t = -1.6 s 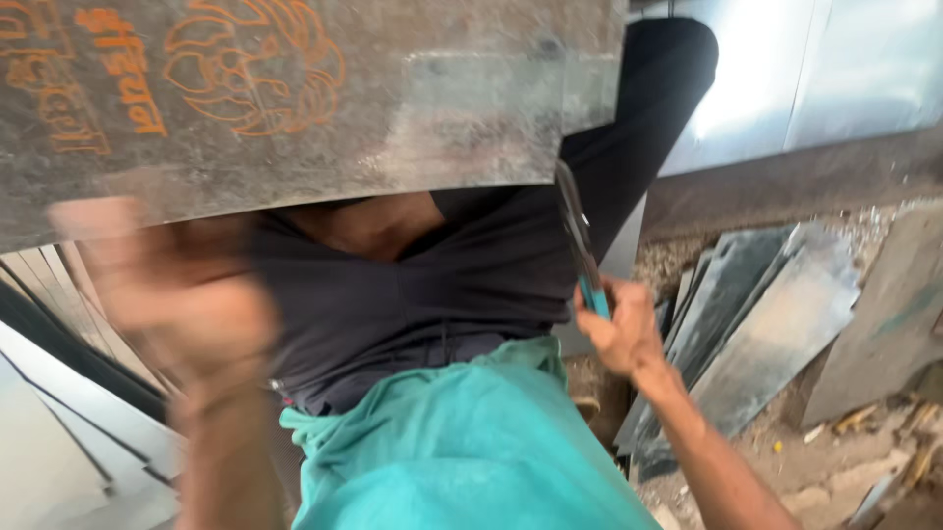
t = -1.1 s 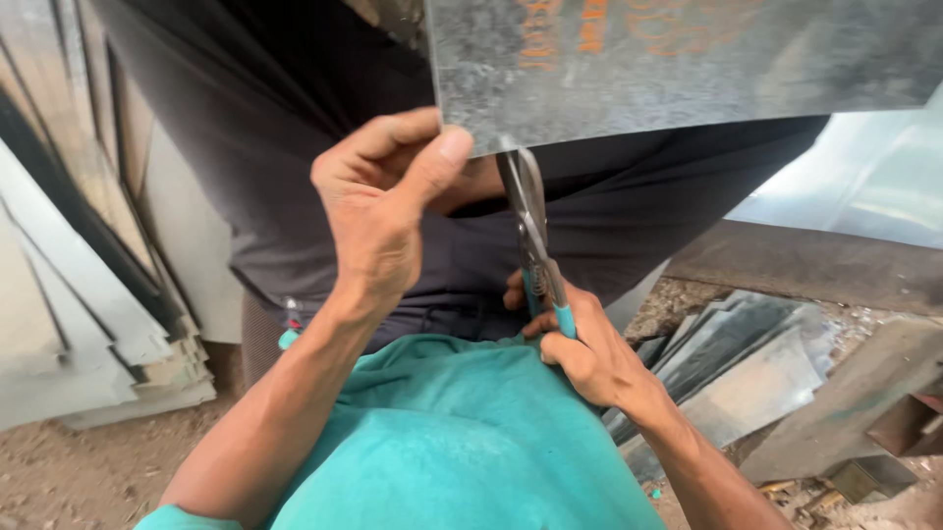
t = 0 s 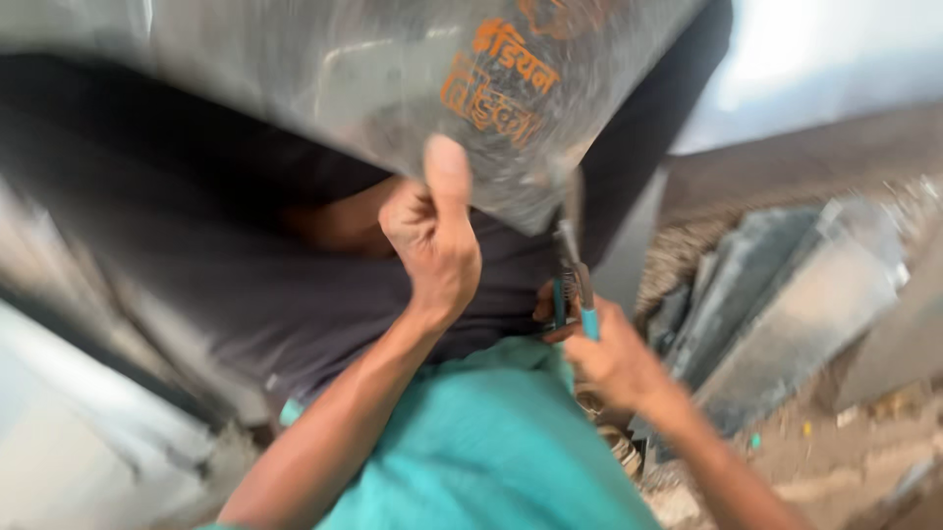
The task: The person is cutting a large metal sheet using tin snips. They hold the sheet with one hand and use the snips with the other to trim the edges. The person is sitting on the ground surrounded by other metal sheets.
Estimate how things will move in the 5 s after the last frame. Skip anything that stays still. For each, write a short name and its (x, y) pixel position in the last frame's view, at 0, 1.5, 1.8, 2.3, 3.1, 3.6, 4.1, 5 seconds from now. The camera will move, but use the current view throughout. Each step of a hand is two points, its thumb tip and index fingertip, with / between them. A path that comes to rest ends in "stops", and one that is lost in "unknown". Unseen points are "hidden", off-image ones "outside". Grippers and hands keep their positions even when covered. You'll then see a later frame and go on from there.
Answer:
tin snips with teal handles: (572, 268) (633, 210) (576, 185) (475, 165) (482, 182) (379, 198) (379, 199) (543, 194)
galvanized sheet with orange stamp: (427, 81) outside outside outside hidden hidden hidden hidden
galvanized sheet with orange stamp: hidden hidden outside outside outside outside outside (301, 91)
left hand: (452, 139)/(464, 173) (627, 142)/(610, 95) (214, 137)/(169, 26) outside outside (162, 158)/(175, 135) (198, 174)/(215, 158) (478, 80)/(479, 61)
right hand: (568, 347)/(536, 291) (605, 278)/(599, 267) (564, 261)/(552, 246) (494, 238)/(484, 228) (492, 264)/(482, 252) (433, 321)/(397, 262) (416, 305)/(404, 265) (527, 296)/(509, 239)

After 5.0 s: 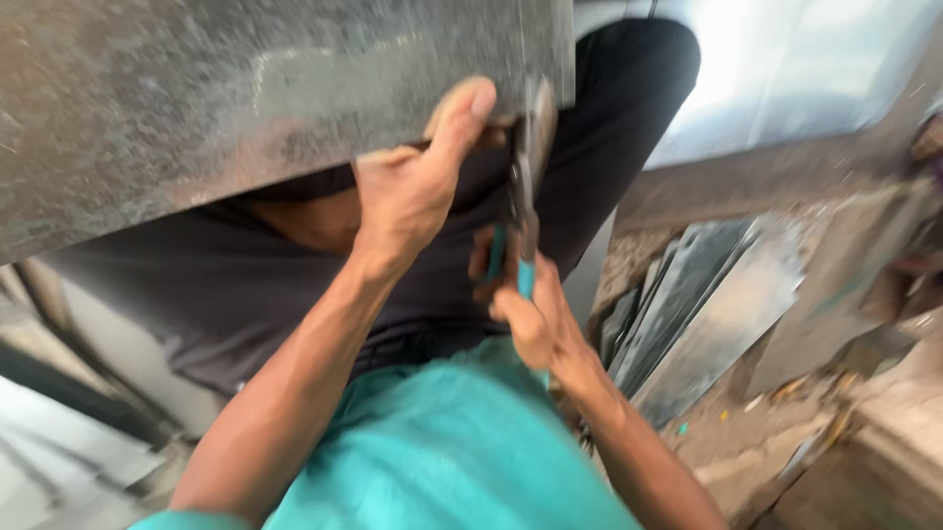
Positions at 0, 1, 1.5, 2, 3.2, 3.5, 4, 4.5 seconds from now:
tin snips with teal handles: (525, 213) (550, 213) (473, 224) (365, 234) (514, 196) (517, 191) (600, 201) (525, 212)
galvanized sheet with orange stamp: (280, 96) (214, 90) (317, 57) (448, 13) (255, 75) (256, 89) (238, 57) (186, 64)
left hand: (481, 110)/(479, 91) (478, 100)/(485, 75) (28, 196)/(30, 174) (219, 194)/(221, 194) (496, 106)/(491, 91) (501, 111)/(496, 95) (576, 85)/(566, 72) outside
right hand: (510, 308)/(490, 253) (543, 282)/(536, 270) (496, 300)/(482, 289) (403, 341)/(366, 291) (502, 300)/(476, 247) (499, 286)/(488, 281) (556, 279)/(549, 269) (517, 287)/(505, 284)

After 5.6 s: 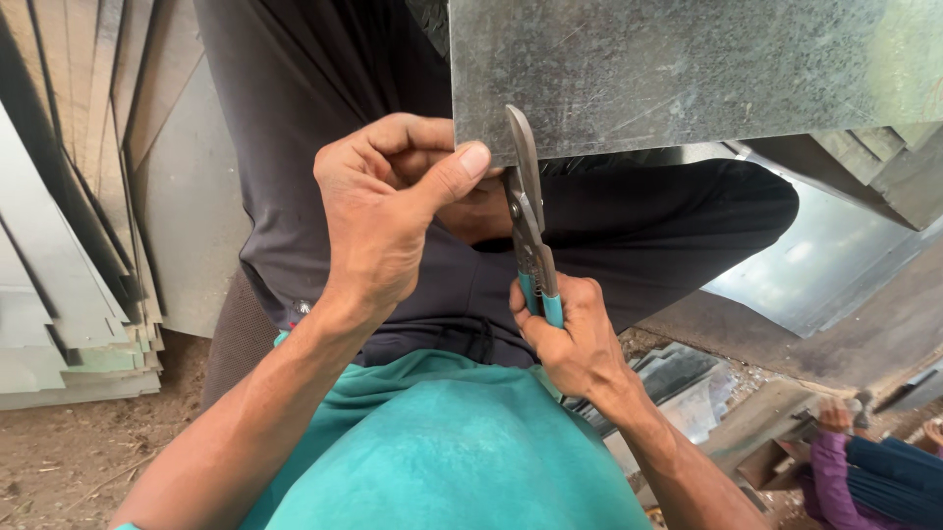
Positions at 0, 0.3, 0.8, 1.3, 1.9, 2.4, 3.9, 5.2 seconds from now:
tin snips with teal handles: (532, 228) (552, 257) (627, 285) (621, 279) (588, 292) (534, 248) (626, 298) (594, 251)
galvanized sheet with orange stamp: (693, 71) (674, 133) (594, 153) (604, 138) (603, 144) (751, 191) (640, 172) hidden
left hand: (474, 144)/(469, 134) (535, 69)/(516, 133) (670, 232)/(664, 215) (673, 208)/(656, 195) (396, 60)/(393, 29) (526, 176)/(525, 167) (665, 247)/(658, 230) unknown
right hand: (530, 320)/(517, 313) (564, 358)/(534, 318) (580, 350)/(580, 297) (611, 338)/(611, 333) (565, 346)/(553, 340) (523, 356)/(494, 290) (583, 360)/(575, 322) (555, 298)/(549, 287)

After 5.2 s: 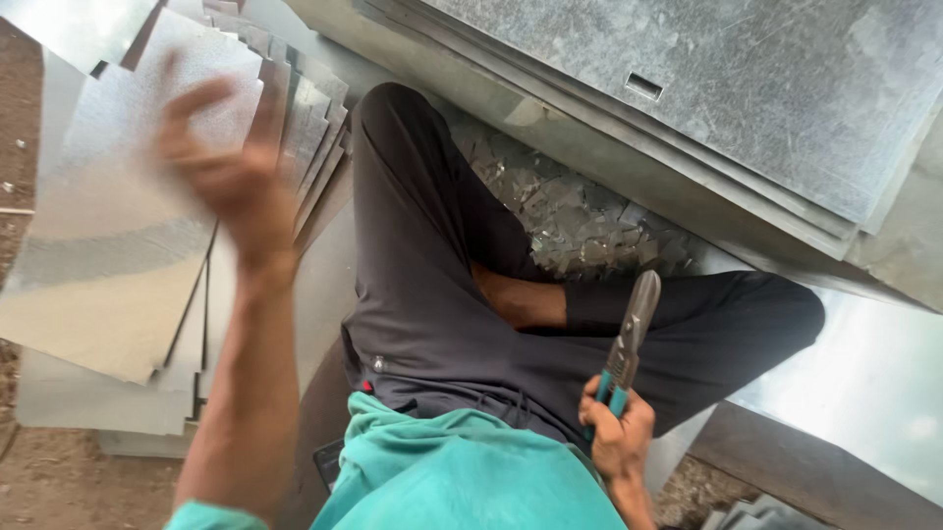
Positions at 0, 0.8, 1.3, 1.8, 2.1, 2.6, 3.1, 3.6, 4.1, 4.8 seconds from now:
tin snips with teal handles: (625, 353) (612, 308) (569, 319) (563, 299) (562, 296) (653, 380) (638, 353) (669, 375) (569, 353) (566, 318)
galvanized sheet with orange stamp: (737, 81) (696, 149) (679, 178) (652, 199) (650, 190) (539, 213) (534, 225) (517, 200) (656, 213) (658, 215)
right hand: (591, 399)/(586, 390) (590, 379)/(580, 374) (566, 416)/(544, 363) (556, 379)/(541, 342) (557, 366)/(550, 367) (613, 436)/(605, 383) (603, 413)/(595, 390) (640, 423)/(636, 409) (573, 427)/(557, 395) (562, 388)/(554, 383)

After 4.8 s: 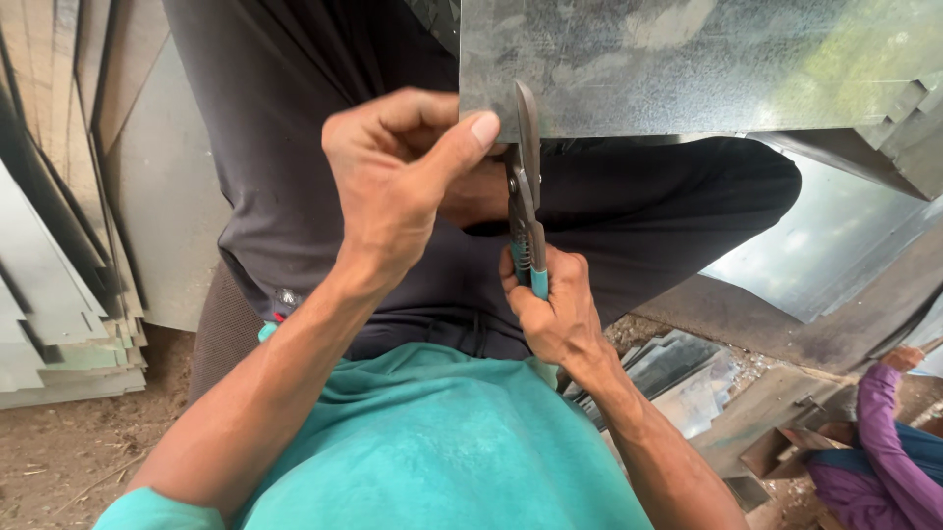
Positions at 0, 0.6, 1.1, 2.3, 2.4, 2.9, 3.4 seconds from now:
tin snips with teal handles: (526, 203) (626, 274) (611, 238) (541, 220) (527, 221) (499, 182) (506, 200)
galvanized sheet with orange stamp: (685, 66) (567, 77) (534, 63) (721, 33) (708, 32) (666, 34) (644, 45)
left hand: (494, 85)/(486, 98) (681, 163)/(677, 156) (651, 174)/(645, 150) (471, 58)/(479, 68) (456, 88)/(462, 75) (427, 110)/(433, 90) outside/(429, 34)
right hand: (522, 291)/(511, 282) (581, 340)/(566, 284) (571, 308)/(560, 272) (535, 308)/(515, 272) (527, 325)/(498, 268) (497, 293)/(475, 247) (520, 293)/(508, 275)

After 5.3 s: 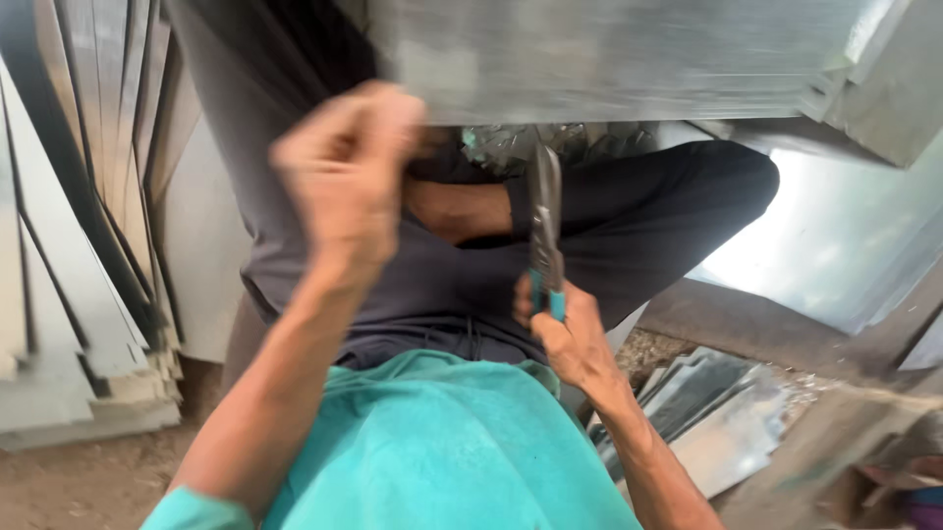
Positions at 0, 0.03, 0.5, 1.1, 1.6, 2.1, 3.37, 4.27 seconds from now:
tin snips with teal handles: (545, 236) (536, 232) (519, 209) (563, 257) (625, 251) (622, 245) (592, 218) (498, 208)
galvanized sheet with orange stamp: (619, 59) (632, 62) (631, 79) (585, 80) (544, 75) (514, 41) hidden hidden
galvanized sheet with slot: hidden hidden hidden hidden hidden hidden outside (576, 10)
left hand: (395, 88)/(396, 71) (414, 106)/(415, 90) (460, 136)/(464, 123) (539, 52)/(546, 50) (682, 172)/(674, 151) (676, 141)/(651, 126) outside (410, 109)/(415, 105)
right hand: (542, 323)/(523, 299) (538, 326)/(515, 294) (517, 304)/(495, 261) (559, 336)/(526, 299) (584, 313)/(578, 265) (605, 300)/(611, 288) (575, 283)/(572, 273) (507, 319)/(476, 257)

